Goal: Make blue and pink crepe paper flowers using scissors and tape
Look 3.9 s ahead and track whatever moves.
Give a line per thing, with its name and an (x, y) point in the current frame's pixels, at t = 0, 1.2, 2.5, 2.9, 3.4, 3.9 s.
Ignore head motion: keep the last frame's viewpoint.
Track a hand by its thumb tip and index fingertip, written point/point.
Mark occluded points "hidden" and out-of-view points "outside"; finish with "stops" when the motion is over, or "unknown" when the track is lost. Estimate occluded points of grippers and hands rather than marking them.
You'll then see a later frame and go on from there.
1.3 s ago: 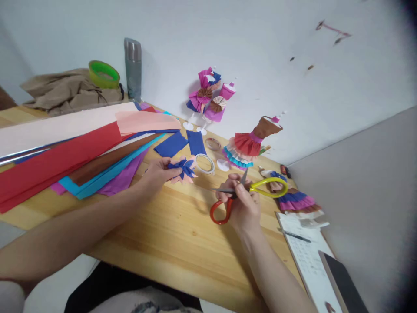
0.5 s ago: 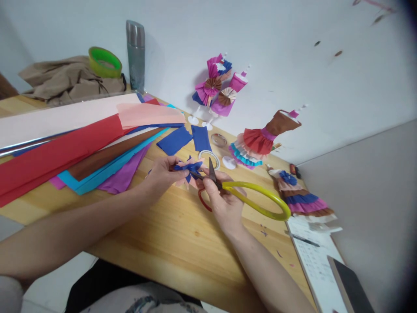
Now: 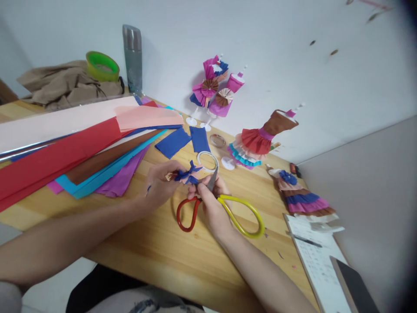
right hand: (197, 182)/(202, 186) (194, 188)/(198, 191) (195, 187)/(199, 192) (198, 180)/(203, 182) (200, 181)/(204, 183) (193, 189)/(197, 193)

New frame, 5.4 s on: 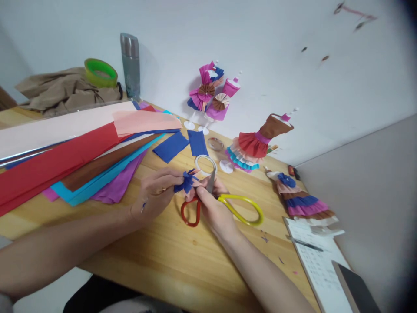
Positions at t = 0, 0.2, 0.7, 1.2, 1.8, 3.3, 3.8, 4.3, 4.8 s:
scissors with red and yellow handles: (210, 196) (207, 194) (210, 196) (211, 203) (211, 198) (201, 201) (200, 197) stops
blue and pink crepe paper flower: (188, 182) (188, 183) (188, 182) (188, 183) (189, 183) hidden hidden (226, 164) (238, 151)
right hand: (196, 186)/(201, 188) (198, 184)/(200, 185) (196, 186)/(200, 190) (194, 190)/(201, 197) (196, 186)/(200, 190) (202, 195)/(191, 190) (201, 192)/(185, 192) (231, 172)/(221, 180) (252, 160)/(257, 164)

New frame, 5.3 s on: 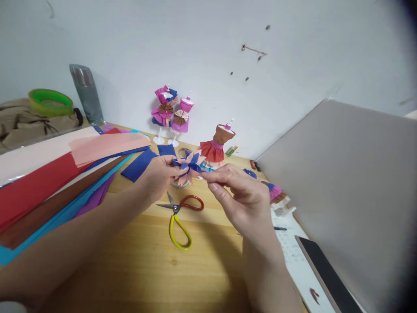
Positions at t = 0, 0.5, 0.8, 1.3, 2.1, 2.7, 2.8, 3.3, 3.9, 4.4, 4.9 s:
blue and pink crepe paper flower: (188, 166) (194, 170) (193, 173) stops
left hand: (195, 169)/(188, 170) (200, 175)/(193, 174) (201, 176)/(192, 178) (197, 176)/(192, 177) (197, 178)/(192, 179) (204, 179)/(196, 176) (202, 177)/(197, 175) (202, 175)/(198, 173) (201, 177)/(196, 177) stops
right hand: (211, 182)/(202, 178) (204, 177)/(205, 168) (202, 179)/(201, 170) (201, 180)/(199, 169) (202, 179)/(199, 170) (201, 185)/(193, 187) (206, 187)/(198, 191) (204, 193)/(198, 201) (205, 176)/(203, 163) (205, 177)/(199, 164) (202, 178)/(197, 162)

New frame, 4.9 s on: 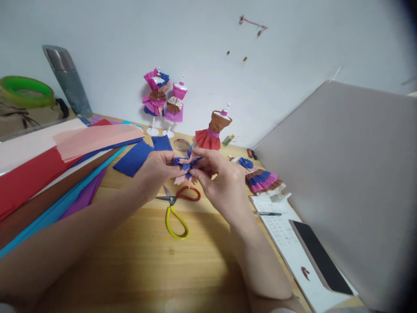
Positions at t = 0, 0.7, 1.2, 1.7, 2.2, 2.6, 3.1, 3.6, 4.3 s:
left hand: (195, 169)/(189, 168) (192, 170)/(189, 169) (191, 168)/(190, 167) (190, 168)/(190, 169) (192, 169)/(190, 171) (194, 173)/(194, 176) (191, 171)/(189, 173) (190, 170)/(188, 172) (187, 173)/(187, 174)
right hand: (195, 169)/(189, 152) (193, 169)/(189, 153) (200, 174)/(192, 154) (201, 171)/(189, 150) (206, 168)/(199, 143) (203, 159)/(199, 145) (198, 175)/(199, 182) (198, 174)/(197, 180) (198, 169)/(190, 177)

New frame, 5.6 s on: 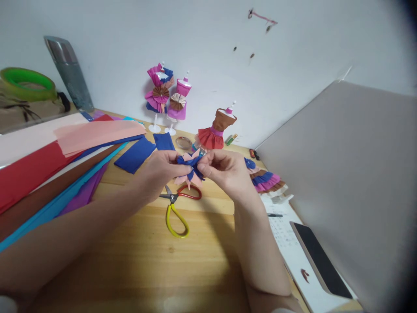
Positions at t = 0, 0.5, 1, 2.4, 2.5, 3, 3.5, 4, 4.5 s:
scissors with red and yellow handles: (174, 201) (174, 201) (174, 201) (174, 201) (174, 201) (174, 201) (171, 202) (186, 194) (186, 199)
blue and pink crepe paper flower: (190, 166) (190, 165) (190, 166) (193, 167) (193, 167) (192, 167) (168, 164) (155, 191) (164, 195)
left hand: (192, 169)/(192, 171) (193, 168)/(192, 168) (195, 169)/(194, 170) (193, 168)/(192, 167) (192, 169)/(191, 168) (194, 170)/(193, 170) (170, 167)/(167, 171) (159, 190)/(156, 194) (166, 195)/(159, 202)
right hand: (196, 167)/(202, 172) (197, 170)/(204, 176) (197, 171)/(204, 177) (203, 160)/(202, 149) (198, 167)/(193, 146) (197, 156)/(195, 164) (182, 194)/(173, 197) (188, 196)/(183, 181) (177, 200)/(175, 203)

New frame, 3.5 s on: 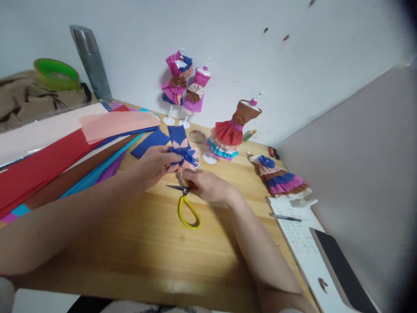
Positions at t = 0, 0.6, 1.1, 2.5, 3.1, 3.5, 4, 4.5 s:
scissors with red and yellow handles: (186, 193) (201, 187) (201, 192) (199, 196) (198, 195) (199, 188) (200, 190) (196, 189)
blue and pink crepe paper flower: (184, 156) (170, 181) (177, 186) (179, 187) (179, 188) (180, 184) (180, 184) (177, 181)
left hand: (186, 159)/(183, 162) (173, 181)/(170, 184) (179, 185)/(172, 192) (183, 191)/(182, 192) (184, 190)/(181, 193) (182, 186)/(177, 187) (178, 187)/(176, 187) (181, 183)/(175, 185)
right hand: (195, 187)/(186, 189) (201, 188)/(197, 174) (191, 191)/(188, 194) (189, 194)/(183, 193) (187, 194)/(183, 193) (189, 186)/(188, 190) stops

